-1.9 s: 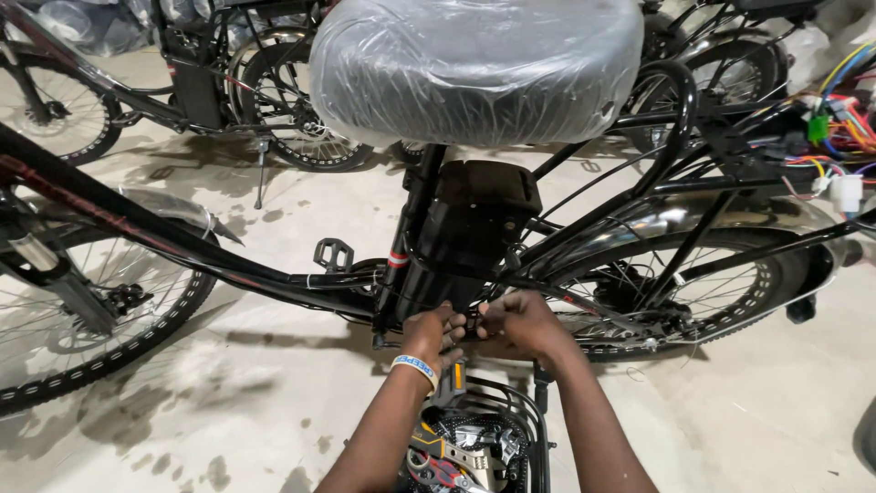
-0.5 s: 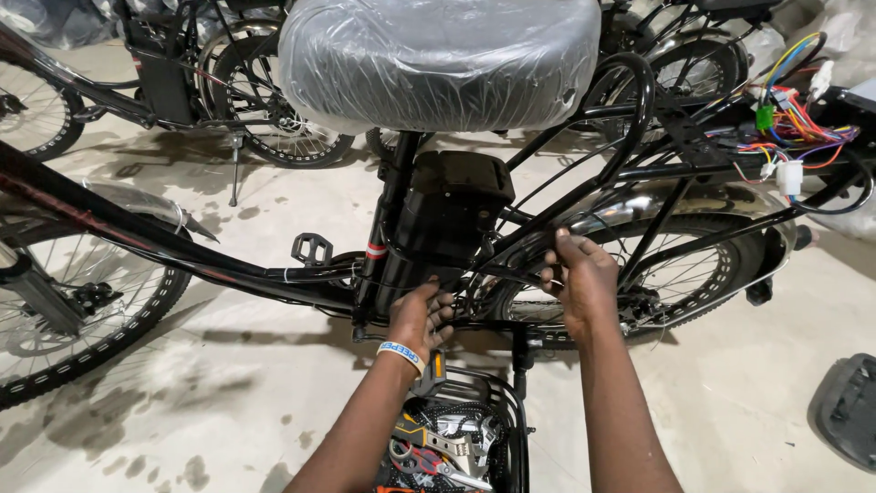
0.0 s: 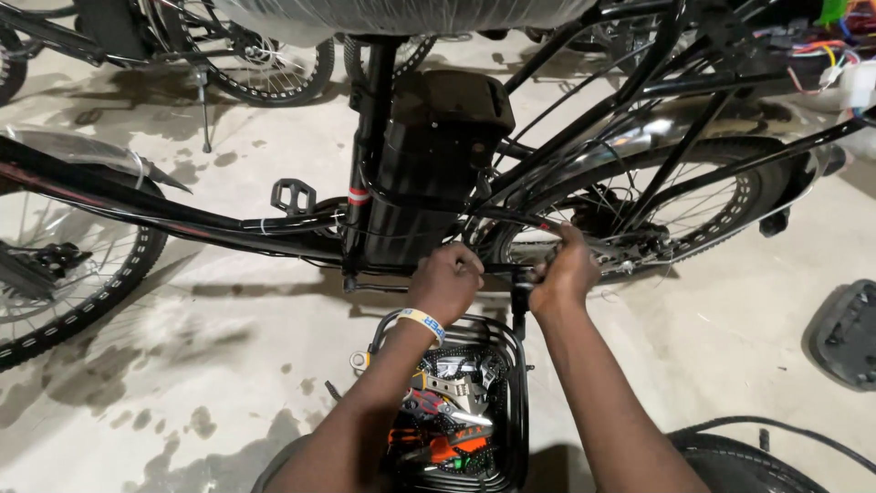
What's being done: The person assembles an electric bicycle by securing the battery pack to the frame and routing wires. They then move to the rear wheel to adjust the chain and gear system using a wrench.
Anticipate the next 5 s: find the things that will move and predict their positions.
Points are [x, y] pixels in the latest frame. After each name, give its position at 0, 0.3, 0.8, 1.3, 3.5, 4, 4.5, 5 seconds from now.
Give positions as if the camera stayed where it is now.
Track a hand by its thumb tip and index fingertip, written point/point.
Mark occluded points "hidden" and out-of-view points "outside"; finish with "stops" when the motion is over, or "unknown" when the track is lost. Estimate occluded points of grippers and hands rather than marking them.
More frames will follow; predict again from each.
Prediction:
black wire tool basket: [445, 408] [445, 408] [445, 408] [465, 363] outside outside outside outside
adjustable wrench with gray and yellow handle: [427, 382] [427, 382] [427, 382] [408, 365] outside outside outside outside
left hand: [470, 267]/[481, 271] [495, 258]/[502, 249] [650, 61]/[617, 15] [463, 270]/[463, 274] outside outside outside outside
right hand: [568, 221]/[560, 248] [509, 253]/[505, 270] [646, 156]/[632, 166] [553, 326]/[559, 341] unknown

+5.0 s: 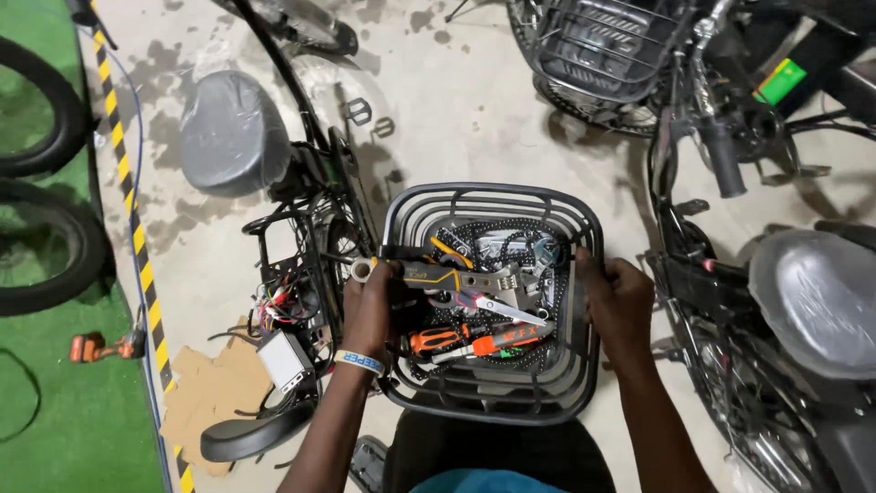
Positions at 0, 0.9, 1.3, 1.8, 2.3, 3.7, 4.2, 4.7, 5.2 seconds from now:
black wire tool basket: [490, 301] [476, 213] [444, 202] [420, 206] [420, 232] [419, 244] stops
adjustable wrench with gray and yellow handle: [445, 278] [431, 211] [406, 206] [401, 218] [407, 247] [414, 262] stops
left hand: [403, 266]/[401, 277] [393, 226]/[403, 244] [390, 232]/[403, 233] [394, 226]/[408, 239] [399, 265]/[414, 278] [411, 276]/[420, 288] [393, 297]/[391, 302] [389, 306]/[388, 307] [407, 268]/[400, 268]
right hand: [581, 259]/[586, 289] [481, 119]/[510, 137] [436, 135]/[459, 147] [397, 168]/[421, 166] [393, 208]/[410, 196] [391, 244]/[379, 224] [391, 275]/[384, 270] [387, 265]/[379, 261] [400, 258]/[404, 250]

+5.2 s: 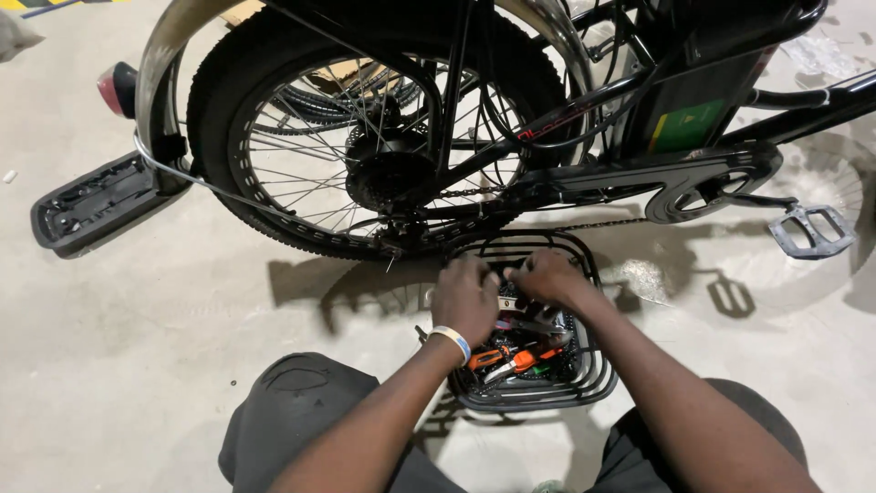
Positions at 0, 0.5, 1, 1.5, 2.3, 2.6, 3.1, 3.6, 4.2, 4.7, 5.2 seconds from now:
adjustable wrench with gray and yellow handle: [504, 303] [514, 303] [530, 304] [511, 242] [474, 181] [474, 176] [460, 176] [456, 172] [438, 190] [453, 217] [549, 260]
left hand: [480, 287]/[481, 273] [520, 320]/[497, 304] [375, 232]/[355, 207] [355, 215]/[354, 199] [361, 214]/[364, 213] [354, 221]/[358, 223] [358, 224]/[373, 205] [351, 231]/[372, 205] [367, 228]/[378, 212] [372, 224]/[376, 203] [370, 226]/[360, 189]
right hand: [504, 276]/[520, 289] [520, 287]/[522, 307] [505, 267]/[501, 294] [489, 251]/[480, 233] [455, 199]/[464, 193] [464, 186]/[477, 182] [485, 189]/[515, 163] [491, 176]/[507, 157] [497, 177]/[499, 153] [494, 195]/[503, 184] [563, 244]/[590, 224]

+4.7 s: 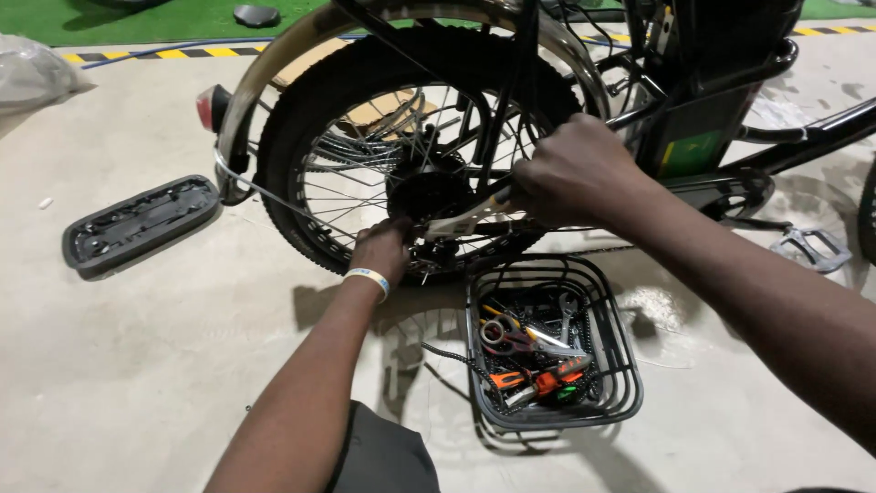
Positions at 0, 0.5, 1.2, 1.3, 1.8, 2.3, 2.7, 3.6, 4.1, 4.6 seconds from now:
adjustable wrench with gray and yellow handle: [517, 196] [588, 242] [597, 347] [592, 349] [583, 343] stops
small silver spanner: [567, 318] [567, 318] [562, 306] [561, 304] [558, 296] [538, 269] [470, 226] [429, 209] [435, 215] [443, 221]
left hand: [405, 243]/[408, 224] [410, 238]/[401, 206] [518, 273]/[510, 258] [510, 275]/[498, 258] [510, 263]/[493, 256] [434, 230]/[418, 237] [394, 220]/[401, 190] [403, 218]/[406, 208] stops
right hand: [534, 198]/[542, 189] [593, 246]/[614, 230] [565, 306]/[579, 309] [557, 303]/[572, 310] [558, 313]/[566, 321] [536, 273]/[543, 262] [468, 231]/[468, 220] [431, 204]/[440, 200] [462, 224]/[438, 210] [470, 225]/[460, 212]

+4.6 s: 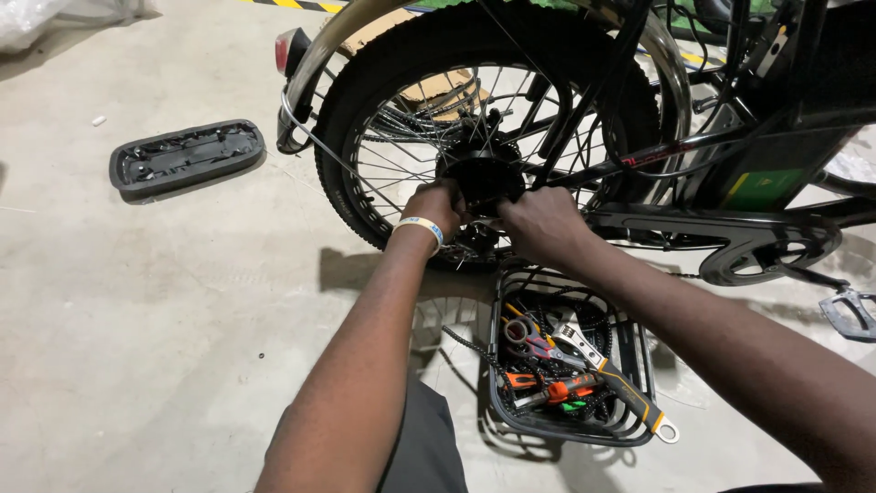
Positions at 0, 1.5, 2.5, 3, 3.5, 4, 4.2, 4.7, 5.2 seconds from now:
small silver spanner: [493, 220] [494, 219] [499, 219] [505, 218] [509, 215] [495, 227] [513, 232] hidden hidden
left hand: [455, 211]/[453, 201] [450, 212]/[454, 193] [452, 225]/[458, 200] [452, 224]/[452, 206] [448, 226]/[450, 202] [468, 223]/[457, 209] [478, 208]/[459, 208] [539, 261]/[514, 248] [496, 267]/[476, 265]
right hand: [521, 230]/[512, 215] [519, 228]/[517, 219] [516, 225]/[526, 220] [524, 209]/[525, 216] [521, 207]/[521, 216] [514, 223]/[513, 221] [537, 230]/[536, 226] [602, 324]/[608, 328] [579, 265]/[585, 261]

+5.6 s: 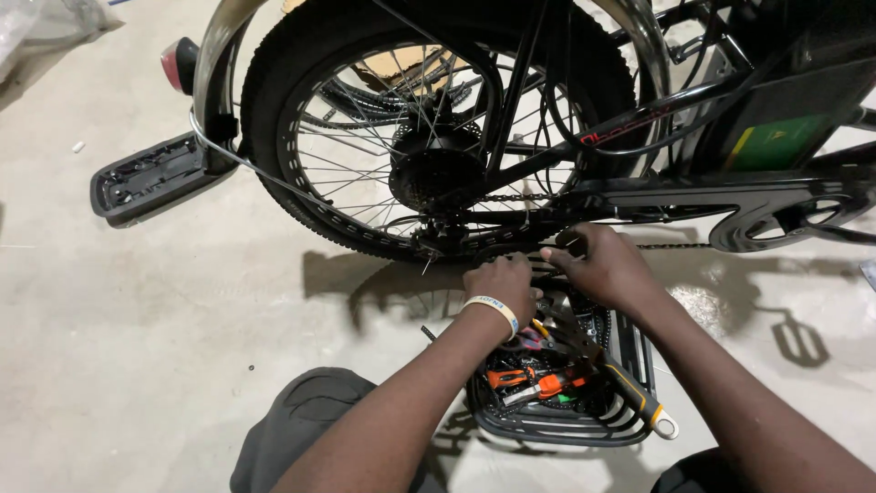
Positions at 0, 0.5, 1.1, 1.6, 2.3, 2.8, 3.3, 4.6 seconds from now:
thin black motor cable: [537, 252] [555, 249] [570, 230] [619, 191] [616, 181] [607, 181] [648, 177] [662, 179]
left hand: [536, 295]/[516, 271] [527, 237]/[515, 241] [533, 236]/[523, 237] [563, 210]/[552, 204] [579, 214]/[561, 220] [574, 196]/[573, 182] [621, 185]/[630, 169] [639, 189]/[622, 192]
right hand: [551, 256]/[561, 244] [578, 238]/[583, 238] [618, 228]/[617, 229] [683, 166]/[703, 150] [646, 167]/[663, 147] [631, 169]/[638, 164] [663, 193]/[659, 192] [676, 179]/[668, 183]

